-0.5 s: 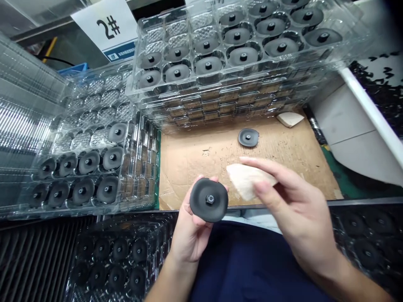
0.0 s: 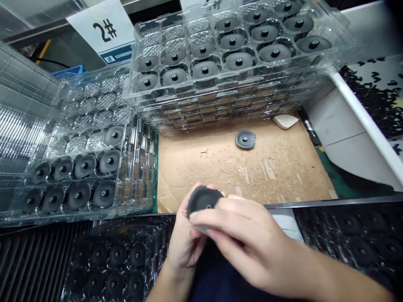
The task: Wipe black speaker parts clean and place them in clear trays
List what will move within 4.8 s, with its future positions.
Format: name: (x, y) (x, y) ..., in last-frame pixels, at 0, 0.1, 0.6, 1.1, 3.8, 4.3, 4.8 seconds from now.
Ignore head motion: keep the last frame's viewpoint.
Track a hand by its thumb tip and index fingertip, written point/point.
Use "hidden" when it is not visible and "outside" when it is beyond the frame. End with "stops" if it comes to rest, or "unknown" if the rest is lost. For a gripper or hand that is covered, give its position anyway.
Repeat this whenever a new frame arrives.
black speaker part: (205, 204) (206, 207) (222, 240) (229, 231) (202, 201) (203, 207) (204, 215)
white triangular sponge: (200, 226) (224, 220) (228, 185) (223, 201) (203, 209) (195, 203) (205, 177)
left hand: (211, 220)/(203, 187) (212, 228)/(200, 186) (221, 236)/(239, 214) (223, 232)/(241, 211) (208, 212)/(206, 186) unknown
right hand: (214, 219)/(193, 214) (227, 217)/(209, 217) (238, 188)/(220, 188) (244, 204)/(223, 196) (199, 206)/(186, 205) (212, 212)/(198, 219) (212, 181)/(198, 182)

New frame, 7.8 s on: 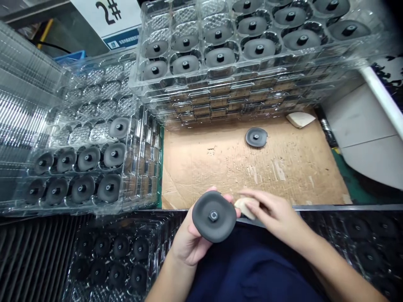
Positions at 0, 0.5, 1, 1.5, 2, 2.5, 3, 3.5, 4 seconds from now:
black speaker part: (214, 216) (213, 211) (213, 206) (212, 201) (211, 203) (219, 222) (214, 224) (193, 218) (217, 219)
white triangular sponge: (246, 207) (210, 227) (216, 184) (241, 186) (206, 236) (212, 206) (211, 186) stops
right hand: (247, 205)/(236, 198) (231, 227)/(212, 230) (230, 201)/(211, 198) (237, 190)/(225, 180) (219, 227)/(201, 222) (224, 208)/(201, 218) (218, 180)/(209, 178) (225, 198)/(218, 198) (231, 220)/(223, 211)

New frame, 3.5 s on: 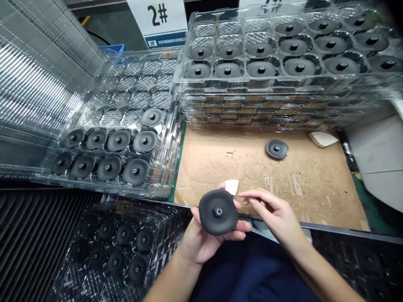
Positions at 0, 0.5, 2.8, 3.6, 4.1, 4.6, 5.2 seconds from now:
black speaker part: (218, 212) (237, 218) (256, 21) stops
black speaker part: hidden hidden hidden hidden outside (275, 228) (205, 196)
white triangular sponge: (231, 186) (231, 186) (231, 186) (231, 186) (231, 186) (231, 186) (225, 179)
left hand: (197, 209)/(223, 190) (243, 238)/(218, 189) unknown
right hand: (248, 199)/(239, 198) (257, 220)/(250, 210) (220, 161)/(218, 160) unknown

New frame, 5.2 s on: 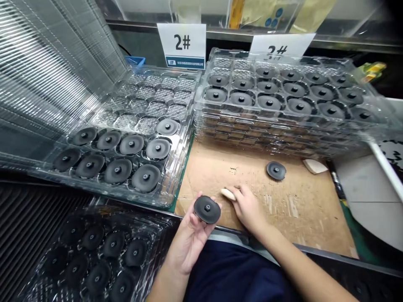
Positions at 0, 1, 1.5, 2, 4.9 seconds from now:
black speaker part: (207, 209) (223, 216) (245, 232) hidden hidden
white triangular sponge: (229, 194) (243, 248) (313, 256) (339, 249) (370, 275)
left hand: (195, 211)/(202, 193) (247, 238)/(235, 209) (287, 248)/(271, 211) (316, 251)/(306, 236) unknown
right hand: (231, 196)/(224, 189) (253, 242)/(233, 231) (309, 258)/(292, 252) (352, 263)/(311, 256) (381, 283)/(334, 266)

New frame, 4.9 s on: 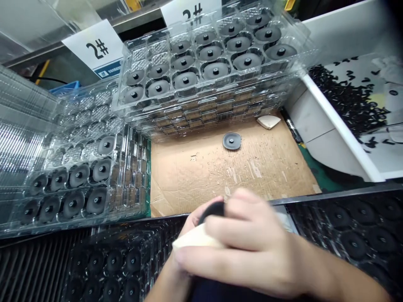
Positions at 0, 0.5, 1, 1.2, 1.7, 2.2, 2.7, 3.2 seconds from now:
black speaker part: hidden hidden (180, 214) (159, 217) (163, 204) (174, 215) (182, 215) (207, 220)
white triangular sponge: (195, 240) (200, 195) (168, 195) (203, 185) (132, 226) (183, 227) (227, 189) (199, 199)
right hand: (225, 238)/(194, 236) (209, 195)/(189, 199) (182, 195)/(165, 199) (205, 187)/(197, 184) (144, 229)/(133, 222) (188, 226)/(174, 225) (227, 190)/(219, 182) (228, 204)/(209, 194)

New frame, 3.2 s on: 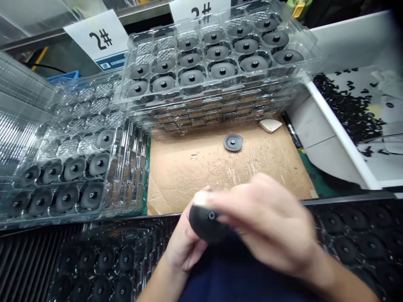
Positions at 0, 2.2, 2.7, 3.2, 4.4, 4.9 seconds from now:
black speaker part: (209, 220) (195, 233) (182, 223) hidden (187, 211) (190, 220)
white triangular sponge: (203, 199) (142, 220) (196, 192) (127, 243) (179, 231) (158, 204)
left hand: (199, 224)/(207, 188) (195, 243)/(200, 211) (167, 231)/(189, 199) (188, 224)/(198, 205) (193, 219)/(191, 192) (188, 228)/(192, 194)
right hand: (233, 204)/(214, 194) (188, 212)/(171, 213) (214, 195)/(206, 186) (185, 225)/(166, 236) (188, 222)/(173, 221) (195, 214)/(181, 212)

